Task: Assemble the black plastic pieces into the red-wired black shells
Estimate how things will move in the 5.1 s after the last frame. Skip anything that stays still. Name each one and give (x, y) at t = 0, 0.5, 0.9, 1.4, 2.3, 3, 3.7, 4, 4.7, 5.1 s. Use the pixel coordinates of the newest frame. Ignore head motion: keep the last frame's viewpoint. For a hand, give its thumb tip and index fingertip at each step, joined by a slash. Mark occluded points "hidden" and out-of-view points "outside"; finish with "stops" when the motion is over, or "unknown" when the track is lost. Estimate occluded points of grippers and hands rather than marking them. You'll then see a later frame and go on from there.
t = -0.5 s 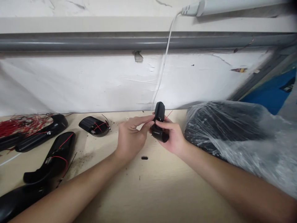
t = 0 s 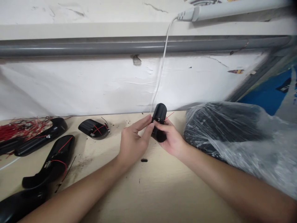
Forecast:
black plastic shell with red wire: (160, 123) (159, 123) (158, 124) (158, 124) (159, 125) (156, 122) (153, 123) stops
left hand: (155, 125)/(151, 116) (153, 120)/(147, 113) (154, 122)/(147, 113) (155, 120)/(155, 130) (156, 118)/(157, 118) (156, 118)/(156, 111) (154, 121)/(153, 118) (157, 123)/(155, 116) (159, 123)/(155, 117) (155, 121)/(155, 117)
right hand: (153, 122)/(157, 119) (152, 122)/(155, 119) (152, 124)/(154, 119) (153, 124)/(150, 114) (157, 119)/(151, 113) (153, 120)/(148, 109) (152, 119)/(147, 111) (152, 121)/(147, 111) (153, 122)/(146, 113) (153, 118)/(148, 111)

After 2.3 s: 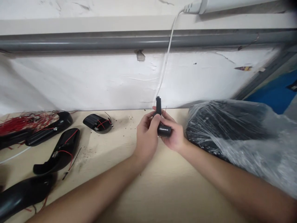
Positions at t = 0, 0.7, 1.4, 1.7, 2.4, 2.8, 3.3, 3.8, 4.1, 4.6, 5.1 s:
black plastic shell with red wire: (161, 121) (158, 119) (155, 119) (156, 120) (156, 120) (156, 119) (155, 117) (156, 116) (158, 119) (149, 114) (148, 112)
left hand: (158, 114)/(159, 114) (158, 114)/(158, 108) (156, 117)/(155, 115) (160, 119)/(157, 112) (161, 119)/(157, 113) (157, 116)/(157, 113) (153, 119)/(159, 113) (158, 118)/(161, 113) (160, 119)/(162, 117) (156, 116)/(150, 109) (156, 116)/(152, 112)
right hand: (159, 115)/(154, 109) (155, 115)/(151, 105) (154, 114)/(150, 108) (154, 117)/(149, 108) (155, 117)/(149, 109) (155, 114)/(150, 107) (152, 118)/(153, 105) (155, 117)/(154, 106) (157, 119)/(149, 108) (159, 111)/(152, 107) (154, 115)/(148, 111)

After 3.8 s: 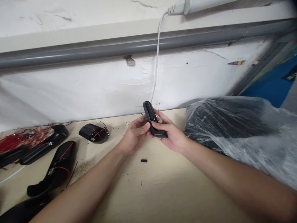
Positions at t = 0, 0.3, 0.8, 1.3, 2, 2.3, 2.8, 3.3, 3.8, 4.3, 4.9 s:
black plastic shell with red wire: (153, 121) (155, 124) (145, 119) (144, 117) (151, 115) (151, 115) (153, 116) (152, 115) (155, 117) (155, 117) (154, 119)
left hand: (154, 123)/(157, 117) (157, 124)/(159, 121) (152, 121)/(146, 114) (153, 121)/(149, 116) (151, 121)/(147, 117) (149, 121)/(148, 119) (149, 121)/(146, 121) (151, 122)/(149, 120) (150, 119)/(146, 120) (149, 120)/(146, 121) (147, 122)/(145, 123)
right hand: (151, 122)/(150, 109) (154, 124)/(145, 112) (155, 115)/(148, 111) (150, 121)/(144, 116) (152, 119)/(152, 113) (151, 118)/(153, 112) (154, 118)/(151, 116) (153, 119)/(153, 114) (150, 120)/(155, 111) (149, 120)/(154, 113) (149, 122)/(153, 116)

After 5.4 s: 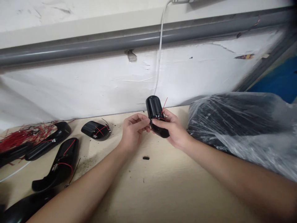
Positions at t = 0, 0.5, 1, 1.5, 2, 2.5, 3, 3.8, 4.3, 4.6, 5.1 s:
left hand: (151, 119)/(148, 122) (155, 118)/(152, 120) (155, 117)/(148, 118) (154, 115)/(155, 120) (150, 116)/(156, 131) (152, 114)/(153, 123) (152, 114)/(154, 123) (154, 117)/(159, 122) (154, 116)/(158, 125) (154, 115)/(158, 126) (153, 113)/(158, 124)
right hand: (151, 119)/(154, 113) (154, 118)/(155, 114) (154, 118)/(155, 114) (155, 117)/(154, 113) (153, 119)/(147, 116) (151, 119)/(144, 112) (149, 121)/(144, 115) (147, 123)/(145, 115) (148, 122)/(146, 118) (149, 121)/(146, 120) (150, 119)/(147, 117)

